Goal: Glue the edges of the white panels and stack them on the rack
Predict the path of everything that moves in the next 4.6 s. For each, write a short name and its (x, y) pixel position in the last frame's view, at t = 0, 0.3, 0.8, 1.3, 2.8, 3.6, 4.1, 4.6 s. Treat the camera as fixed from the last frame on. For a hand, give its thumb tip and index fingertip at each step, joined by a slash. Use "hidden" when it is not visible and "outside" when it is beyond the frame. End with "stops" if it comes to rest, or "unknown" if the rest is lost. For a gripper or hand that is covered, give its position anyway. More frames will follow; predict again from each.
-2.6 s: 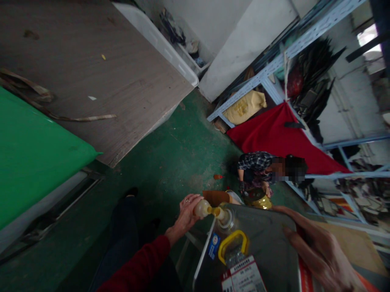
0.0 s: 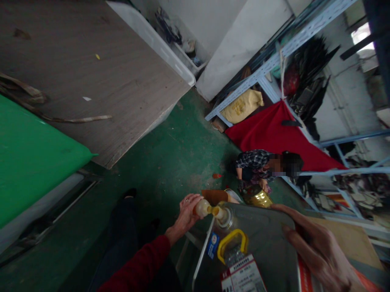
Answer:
right hand: (284, 224)/(273, 210) (286, 224)/(275, 209) (289, 227)/(278, 211) (292, 226)/(280, 211) (289, 225)/(277, 210) stops

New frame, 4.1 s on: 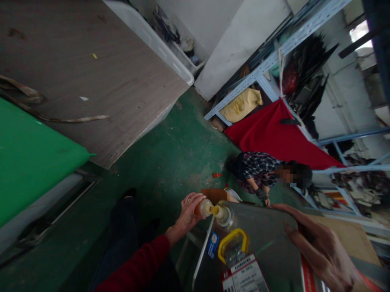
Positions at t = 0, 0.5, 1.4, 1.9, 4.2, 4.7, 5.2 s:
small plastic glue bottle: (203, 208) (203, 209) (203, 208) (203, 208) (206, 210) (208, 214) (221, 215)
large metal glue can with yellow handle: (256, 249) (256, 249) (255, 249) (255, 249) (264, 241) (292, 261) (329, 286)
left hand: (208, 219)/(205, 197) (208, 219)/(205, 198) (208, 219)/(205, 197) (209, 218)/(206, 198) (210, 219)/(209, 199) (212, 222)/(212, 202) (228, 228)/(224, 203)
right hand: (285, 223)/(274, 208) (286, 223)/(274, 207) (283, 222)/(273, 208) (284, 223)/(274, 208) (299, 239)/(289, 214) unknown

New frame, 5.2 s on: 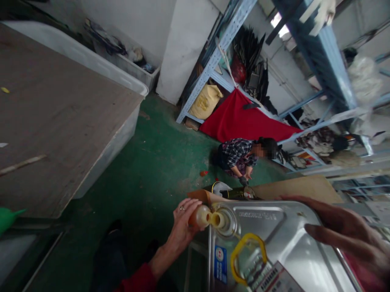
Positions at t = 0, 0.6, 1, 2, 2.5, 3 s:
small plastic glue bottle: (199, 217) (207, 218) (211, 217) (223, 230) (225, 221) (294, 237)
large metal glue can with yellow handle: (280, 251) (330, 275) (347, 284) outside outside (347, 290)
left hand: (207, 228)/(201, 204) (210, 227)/(207, 204) (209, 224)/(211, 203) (235, 250)/(221, 210) (235, 235)/(222, 201) (309, 256)/(286, 213)
right hand: (304, 221)/(282, 200) (345, 228)/(307, 198) (358, 231)/(315, 198) outside outside outside

